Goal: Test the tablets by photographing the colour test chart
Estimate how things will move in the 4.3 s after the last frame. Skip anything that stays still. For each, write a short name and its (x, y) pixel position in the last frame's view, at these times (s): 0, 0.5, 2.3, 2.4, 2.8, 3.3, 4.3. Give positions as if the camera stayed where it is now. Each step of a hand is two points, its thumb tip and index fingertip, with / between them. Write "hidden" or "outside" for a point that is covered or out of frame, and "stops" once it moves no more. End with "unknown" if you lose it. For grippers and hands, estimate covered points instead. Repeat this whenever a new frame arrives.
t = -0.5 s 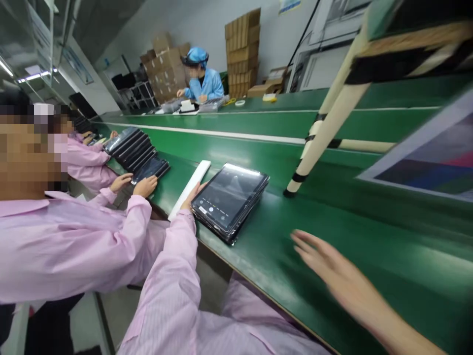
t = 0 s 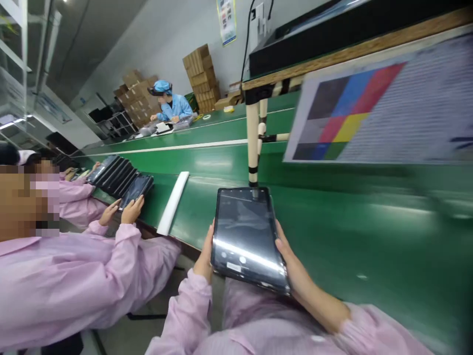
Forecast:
film-wrapped black tablet: (248, 237) outside (325, 249) (333, 251) (373, 265) (303, 241) (384, 273)
right hand: (277, 235)/(276, 220) outside (331, 242)/(323, 228) (335, 243)/(324, 230) (354, 244)/(338, 230) (316, 238)/(317, 224) (325, 251)/(335, 234)

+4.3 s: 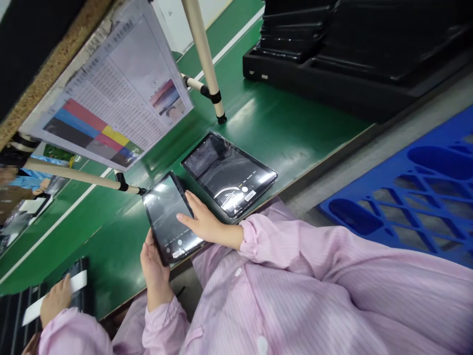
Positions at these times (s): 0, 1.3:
film-wrapped black tablet: (172, 218) (139, 180)
right hand: (174, 217)/(184, 193) (191, 166)/(176, 186)

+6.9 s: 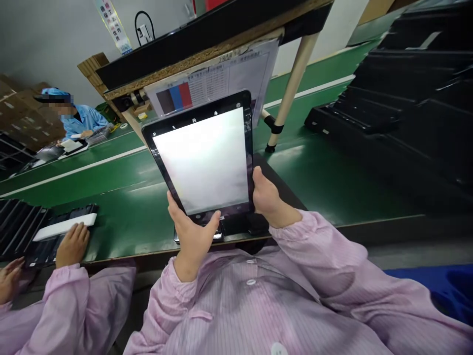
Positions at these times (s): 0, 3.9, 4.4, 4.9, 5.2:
film-wrapped black tablet: (205, 163) (205, 190) (249, 192) (264, 194) (264, 194)
left hand: (215, 210)/(167, 192) (175, 209)/(170, 193) unknown
right hand: (255, 166)/(228, 174) (267, 186)/(240, 151) (301, 152)/(275, 132) (278, 172)/(265, 164) (272, 188)/(257, 186)

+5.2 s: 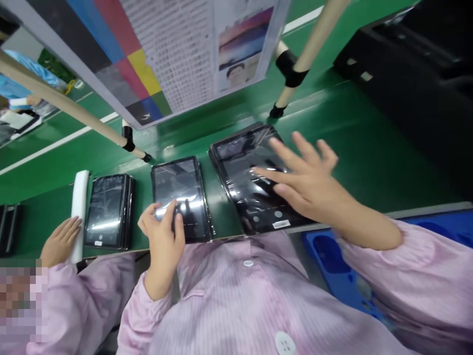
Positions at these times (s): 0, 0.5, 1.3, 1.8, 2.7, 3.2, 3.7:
film-wrapped black tablet: (181, 198) (181, 198) (181, 198) (181, 198) (187, 211) hidden hidden
film-wrapped black tablet: (259, 179) (259, 179) (266, 180) (207, 192) (189, 211) (418, 162) (374, 158)
left hand: (175, 217)/(175, 203) (176, 213)/(172, 200) (241, 219)/(226, 191) (182, 236)/(171, 206) (164, 225)/(155, 202) (396, 203)/(312, 157) (353, 161)/(320, 138)
right hand: (273, 185)/(252, 174) (306, 175)/(285, 177) (307, 161)/(292, 147) (261, 187)/(246, 159) (216, 198)/(214, 169) unknown

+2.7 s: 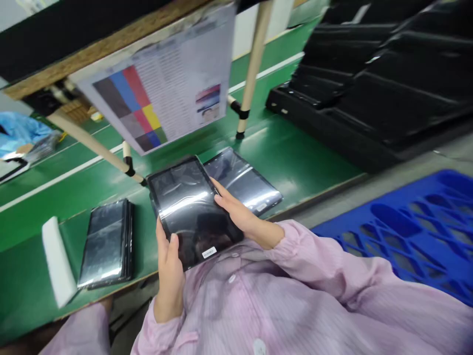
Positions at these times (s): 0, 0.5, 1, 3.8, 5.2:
film-wrapped black tablet: (195, 212) (328, 151) (310, 155) (335, 157) (335, 157)
film-wrapped black tablet: (248, 183) (248, 183) (248, 183) (177, 164) (158, 233)
left hand: (174, 230)/(161, 215) (326, 178)/(273, 161) (297, 159)/(274, 149) (207, 215)/(143, 209) unknown

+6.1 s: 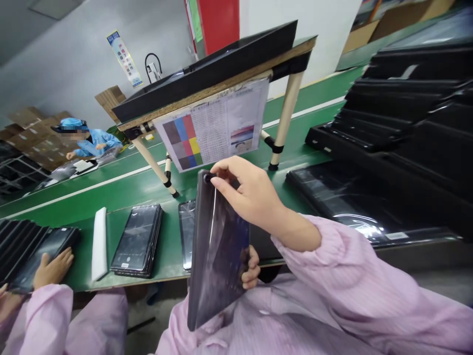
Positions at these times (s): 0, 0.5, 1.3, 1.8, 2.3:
left hand: (56, 258)/(74, 260) (91, 246)/(96, 244) (71, 263)/(88, 250) unknown
right hand: (215, 178)/(214, 177) (218, 176)/(224, 176) (225, 175)/(231, 177) (226, 177)/(232, 178) (226, 179)/(232, 180)

